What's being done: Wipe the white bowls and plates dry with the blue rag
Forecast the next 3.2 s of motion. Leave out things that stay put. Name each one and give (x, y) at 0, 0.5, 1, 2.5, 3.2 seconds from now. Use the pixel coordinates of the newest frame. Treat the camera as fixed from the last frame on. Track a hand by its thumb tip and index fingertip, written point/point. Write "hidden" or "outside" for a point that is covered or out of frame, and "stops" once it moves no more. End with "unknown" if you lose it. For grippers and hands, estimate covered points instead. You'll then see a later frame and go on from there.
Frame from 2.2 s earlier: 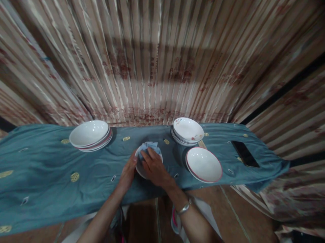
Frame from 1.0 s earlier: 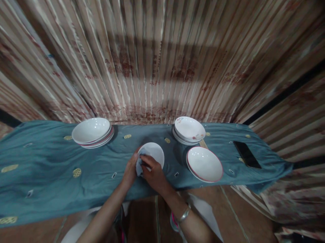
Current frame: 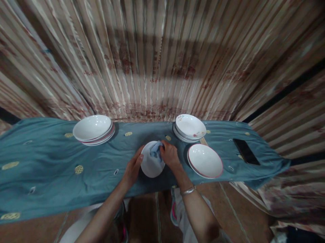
blue rag: (156, 151) (158, 152) (153, 150) (155, 161) (140, 164)
left hand: (143, 154)/(146, 146) (139, 155)/(138, 148) (144, 154)/(143, 149) (139, 149)/(139, 146) (137, 148)/(142, 147)
right hand: (162, 146)/(160, 144) (163, 148)/(161, 145) (158, 148)/(153, 144) (159, 161)/(155, 158) (141, 171)/(135, 159)

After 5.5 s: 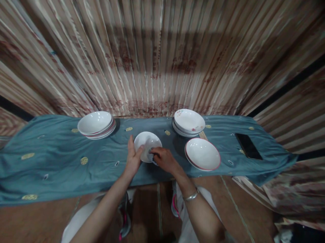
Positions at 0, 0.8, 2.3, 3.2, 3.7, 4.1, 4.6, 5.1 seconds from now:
white bowl with red flower pattern: hidden (146, 147) (142, 147) (142, 144) (140, 146) (142, 146) (139, 149) (139, 148)
blue rag: (152, 155) (162, 143) (150, 140) (137, 147) (145, 143) (154, 144) (142, 143) (139, 143)
right hand: (156, 156)/(148, 155) (166, 144)/(159, 138) (154, 138)/(150, 129) (137, 156)/(132, 144) (148, 146)/(145, 132) (156, 140)/(153, 132) (145, 148)/(141, 135) (141, 150)/(136, 138)

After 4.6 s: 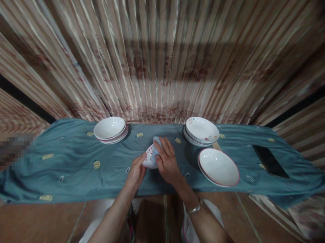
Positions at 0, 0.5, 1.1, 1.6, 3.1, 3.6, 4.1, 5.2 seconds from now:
white bowl with red flower pattern: (152, 156) (152, 155) (153, 153) (160, 151) (154, 153) (152, 153) (152, 155) (155, 154)
blue rag: (155, 150) (152, 149) (166, 155) (171, 148) (165, 151) (165, 154) (158, 149) (167, 155)
right hand: (158, 155)/(154, 142) (154, 157)/(149, 145) (166, 147)/(164, 141) (173, 144)/(170, 136) (168, 148)/(165, 138) (165, 148)/(164, 139) (157, 155)/(157, 140) (169, 146)/(166, 141)

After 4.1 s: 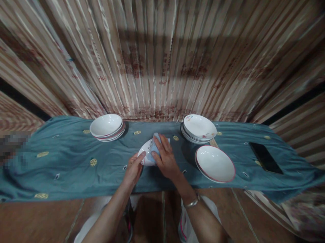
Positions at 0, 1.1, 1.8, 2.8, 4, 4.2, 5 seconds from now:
white bowl with red flower pattern: (149, 153) (152, 151) (152, 153) (150, 154) (154, 154) (156, 155) (150, 153)
blue rag: (155, 147) (165, 153) (161, 148) (158, 149) (167, 150) (168, 148) (156, 151)
left hand: (147, 152)/(149, 149) (145, 151)/(148, 149) (151, 157)/(145, 145) (146, 154)/(145, 153) (150, 156)/(153, 152) (151, 156)/(155, 153) (146, 153)/(143, 146)
right hand: (154, 153)/(154, 138) (166, 144)/(163, 139) (163, 145)/(161, 135) (161, 147)/(158, 135) (169, 143)/(164, 137) (170, 143)/(164, 136) (159, 151)/(157, 137)

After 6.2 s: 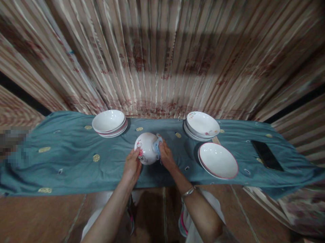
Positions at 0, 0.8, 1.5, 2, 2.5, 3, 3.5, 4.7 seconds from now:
white bowl with red flower pattern: (147, 148) (145, 148) (149, 147) (151, 148) (154, 150) (151, 149) (148, 147) (145, 148)
blue rag: (158, 146) (152, 155) (144, 155) (146, 148) (161, 144) (165, 146) (163, 150) (150, 158)
left hand: (142, 146)/(142, 146) (137, 147)/(139, 141) (133, 144)/(142, 146) unknown
right hand: (161, 142)/(158, 135) (150, 163)/(158, 148) (144, 167)/(138, 155) (147, 156)/(145, 142) (162, 141)/(160, 132) (165, 141)/(161, 139) (164, 147)/(163, 141) (149, 169)/(149, 154)

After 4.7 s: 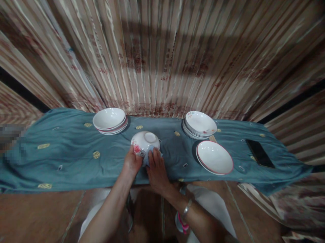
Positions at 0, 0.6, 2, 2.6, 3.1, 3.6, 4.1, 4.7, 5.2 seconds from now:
white bowl with red flower pattern: (145, 145) (151, 143) (150, 145) (149, 144) (150, 144) (150, 144) (151, 144) (155, 143) (159, 142)
blue rag: (149, 155) (145, 150) (161, 143) (157, 148) (157, 147) (159, 148) (159, 150) (154, 150) (152, 145)
left hand: (134, 144)/(140, 139) (140, 144)/(143, 142) (139, 142)/(143, 137) (139, 142)/(143, 137) (140, 142)/(145, 137) (141, 141)/(144, 136) (141, 141)/(143, 136) (146, 141)/(149, 141) (150, 146)/(151, 145)
right hand: (149, 166)/(148, 151) (148, 159)/(142, 149) (163, 148)/(162, 137) (159, 156)/(156, 146) (157, 155)/(156, 142) (160, 152)/(161, 140) (162, 155)/(159, 146) (158, 155)/(153, 143) (154, 145)/(153, 133)

